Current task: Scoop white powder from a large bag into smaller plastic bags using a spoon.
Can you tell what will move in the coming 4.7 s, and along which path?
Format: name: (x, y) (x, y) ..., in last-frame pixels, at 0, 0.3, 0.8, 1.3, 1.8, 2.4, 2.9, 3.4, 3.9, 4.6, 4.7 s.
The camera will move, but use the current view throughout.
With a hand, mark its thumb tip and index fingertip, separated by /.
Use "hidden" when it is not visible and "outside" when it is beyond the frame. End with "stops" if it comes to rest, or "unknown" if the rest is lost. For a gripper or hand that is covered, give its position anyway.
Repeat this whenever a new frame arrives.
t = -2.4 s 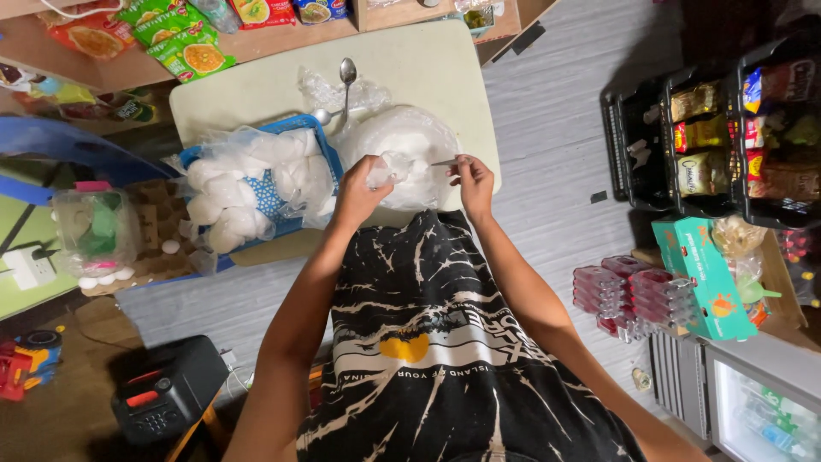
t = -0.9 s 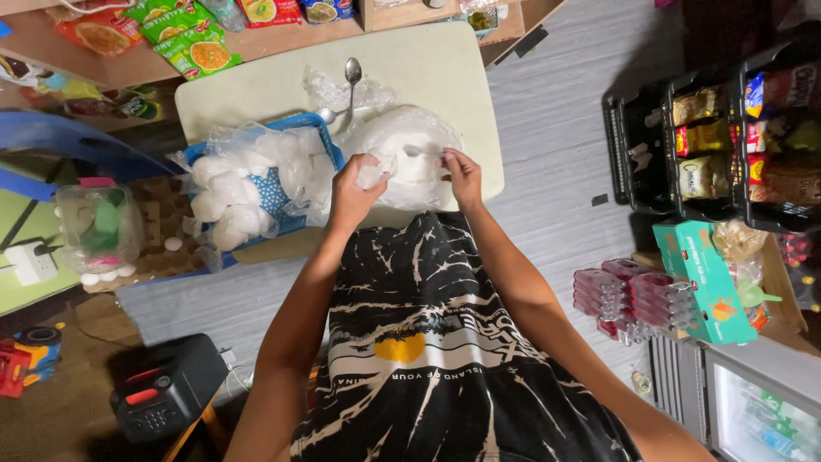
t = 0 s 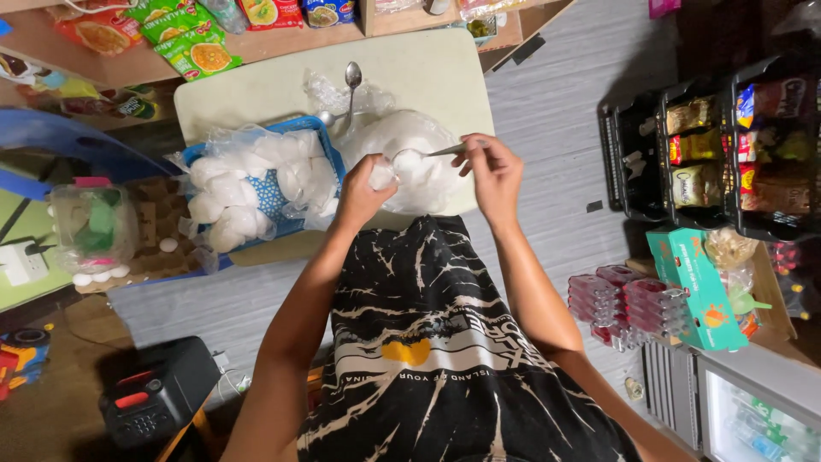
metal spoon: (436, 153) (409, 173) (447, 143) (429, 153) (443, 151) (414, 162) (430, 169) (434, 163) (408, 172) (428, 155) (417, 158)
right hand: (472, 141)/(462, 141) (429, 175)/(424, 170) (477, 141)/(469, 137) (440, 151)/(433, 146) (482, 143)/(470, 142) (448, 167)/(443, 163) (445, 167)/(440, 163) (465, 156)/(454, 156) (436, 168)/(431, 162) (447, 157)/(441, 151) (436, 160)/(430, 154)

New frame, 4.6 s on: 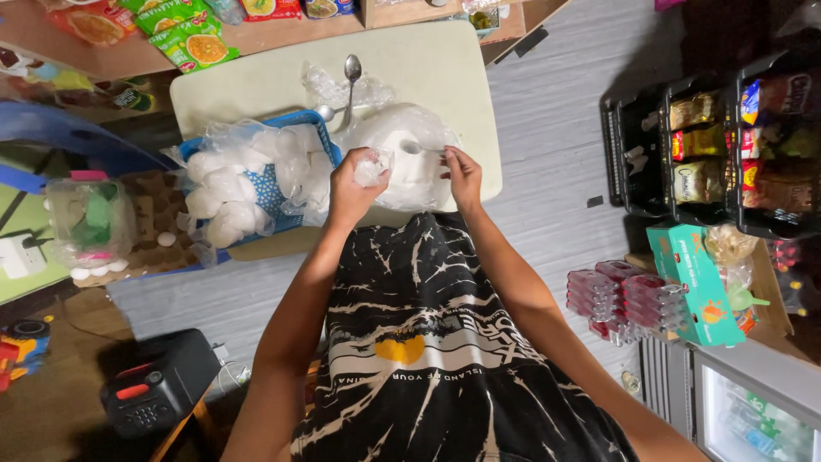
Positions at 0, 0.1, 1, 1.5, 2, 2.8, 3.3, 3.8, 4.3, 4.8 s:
metal spoon: (430, 150) (418, 153) (445, 150) (430, 151) (448, 156) (433, 156) (422, 159) (424, 161) (440, 159) (455, 162)
small clear plastic bag: (371, 171) (371, 171) (380, 171) (375, 169) (360, 169) (248, 166) hidden hidden hidden hidden
left hand: (387, 173)/(372, 153) (388, 174)/(372, 154) (400, 176)/(384, 151) (395, 172)/(380, 153) (370, 162)/(376, 156) (233, 169)/(242, 141) (259, 171)/(262, 155) (251, 176)/(252, 160) (301, 143)/(300, 135) (361, 132)/(355, 116)
right hand: (448, 152)/(443, 146) (437, 155)/(431, 150) (494, 139)/(483, 138) (474, 158)/(466, 152) (499, 158)/(490, 152) (483, 154)/(473, 149) (470, 154)/(460, 149) (470, 154)/(461, 150) (485, 158)/(476, 153) (500, 165)/(491, 160)

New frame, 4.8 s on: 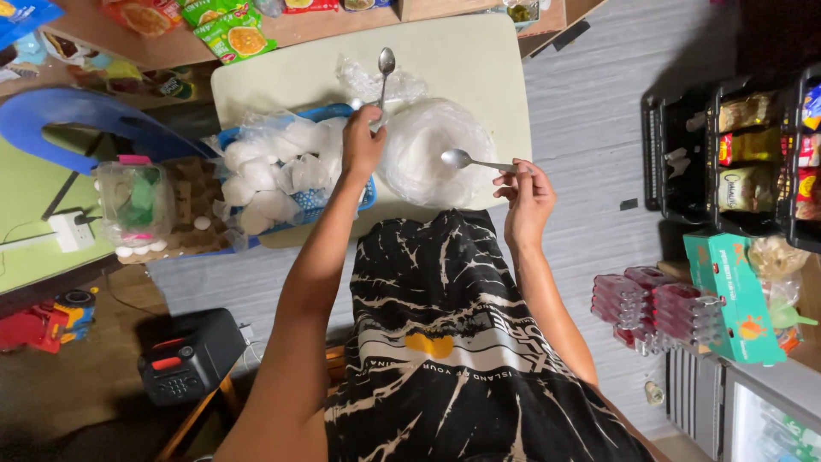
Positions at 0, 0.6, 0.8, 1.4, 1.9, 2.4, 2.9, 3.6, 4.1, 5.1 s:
metal spoon: (477, 162) (481, 151) (478, 146) (480, 144) (520, 145) (539, 150) (536, 153) (538, 147) (512, 143) (514, 140)
small clear plastic bag: hidden (385, 125) (377, 130) (442, 175) (444, 174) (445, 165) (432, 172) (439, 164) (433, 178) (428, 168)
left hand: (384, 127)/(378, 111) (387, 136)/(381, 125) (392, 138)/(378, 123) (435, 170)/(435, 167) (427, 178)/(420, 161) (410, 164)/(408, 159) (411, 167)/(408, 166) (401, 163)/(398, 157) (405, 164)/(397, 155) (391, 151)/(392, 154)
right hand: (524, 166)/(514, 161) (518, 171)/(516, 165) (486, 182)/(487, 161) (446, 174)/(470, 174) (478, 162)/(498, 169) (495, 162)/(511, 171) (483, 163)/(509, 169) (481, 167)/(509, 169) (469, 175)/(497, 173) (468, 173)/(495, 172)

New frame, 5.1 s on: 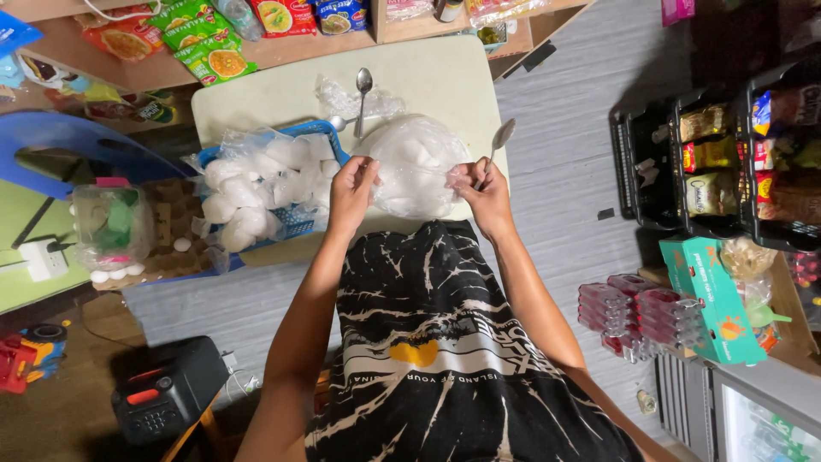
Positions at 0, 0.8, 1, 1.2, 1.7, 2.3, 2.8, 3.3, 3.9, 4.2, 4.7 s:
metal spoon: (494, 149) (487, 153) (465, 155) (459, 156) (435, 156) (430, 159) (454, 134) (471, 142) (478, 164) (489, 160) (484, 125)
small clear plastic bag: (413, 180) (432, 175) (428, 180) (427, 185) (419, 192) (414, 190) (418, 192) (404, 188) (381, 161) (382, 162) (372, 156)
left hand: (377, 165)/(378, 167) (414, 179)/(414, 176) (404, 179)/(407, 171) (418, 190)/(414, 179) (414, 196)/(412, 176) (406, 190)/(403, 167) (428, 224)/(414, 161) (416, 201)/(419, 171) (397, 167)/(371, 143) (394, 171)/(379, 171) (386, 161)/(378, 174)
right hand: (452, 182)/(478, 181) (447, 178)/(468, 182) (436, 191)/(457, 189) (424, 195)/(450, 190) (420, 196)/(438, 191) (420, 199)/(430, 186) (434, 177)/(447, 173) (453, 173)/(461, 176) (449, 183)/(467, 186) (468, 175)/(473, 174) (465, 150)/(470, 149)

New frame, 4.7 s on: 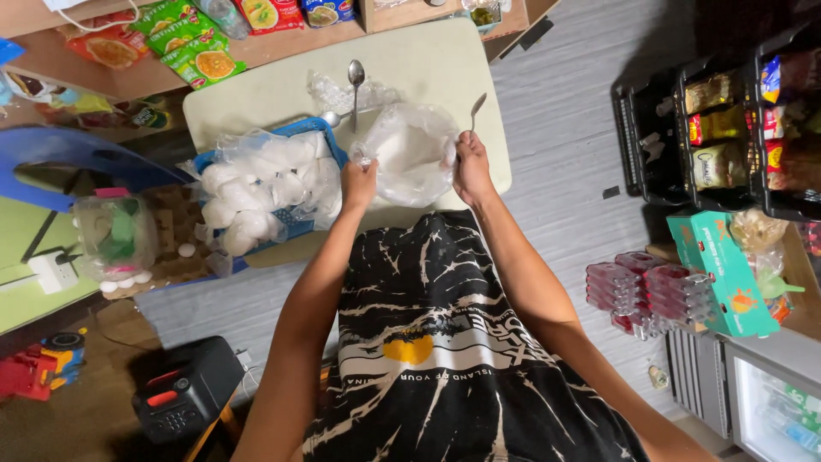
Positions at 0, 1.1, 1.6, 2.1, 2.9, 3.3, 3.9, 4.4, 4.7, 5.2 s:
metal spoon: (473, 119) (419, 155) (441, 150) (433, 157) (408, 167) (405, 173) (422, 160) (390, 189) (410, 178) (437, 154)
small clear plastic bag: (363, 157) (387, 157) (377, 165) (379, 169) (388, 172) (391, 179) (386, 181) (391, 181) (392, 184) (374, 176)
left hand: (377, 161)/(370, 174) (390, 169)/(381, 146) (388, 173)/(372, 150) (388, 179)/(376, 156) (405, 178)/(393, 160) (408, 181)/(398, 169) (404, 186)/(394, 170) (405, 188)/(397, 172) (407, 185)/(398, 172) (392, 179)/(379, 172)
right hand: (455, 146)/(460, 144) (430, 166)/(428, 164) (444, 150)/(440, 144) (443, 156)/(438, 152) (430, 167)/(421, 162) (423, 174)/(416, 167) (430, 179)/(444, 172) (399, 191)/(406, 183) (412, 190)/(425, 182) (450, 162)/(450, 160)

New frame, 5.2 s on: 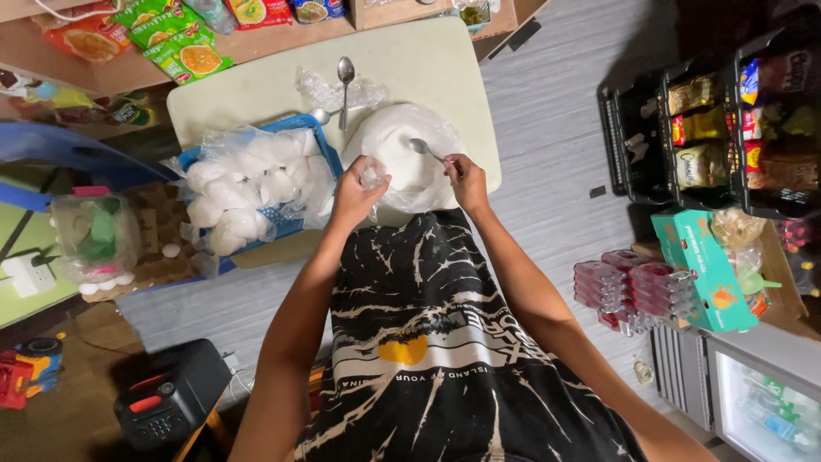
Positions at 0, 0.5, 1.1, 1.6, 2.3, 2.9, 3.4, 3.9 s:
metal spoon: (434, 154) (445, 159) (444, 153) (410, 166) (434, 140) (422, 161) (437, 152) (401, 169)
small clear plastic bag: (372, 176) (371, 178) (381, 176) (389, 174) (370, 170) (366, 175) (376, 174) (383, 175)
left hand: (390, 179)/(377, 172) (389, 181)/(376, 173) (397, 181)/(386, 164) (403, 183)/(393, 156) (389, 175)/(375, 164) (385, 179)/(373, 167) (392, 181)/(381, 164) (400, 181)/(390, 159)
right hand: (447, 162)/(447, 160) (459, 159)/(454, 156) (472, 148)/(463, 149) (430, 158)/(423, 156) (456, 139)/(450, 137) (437, 156)/(429, 158) (472, 145)/(462, 146) (422, 164)/(416, 160)

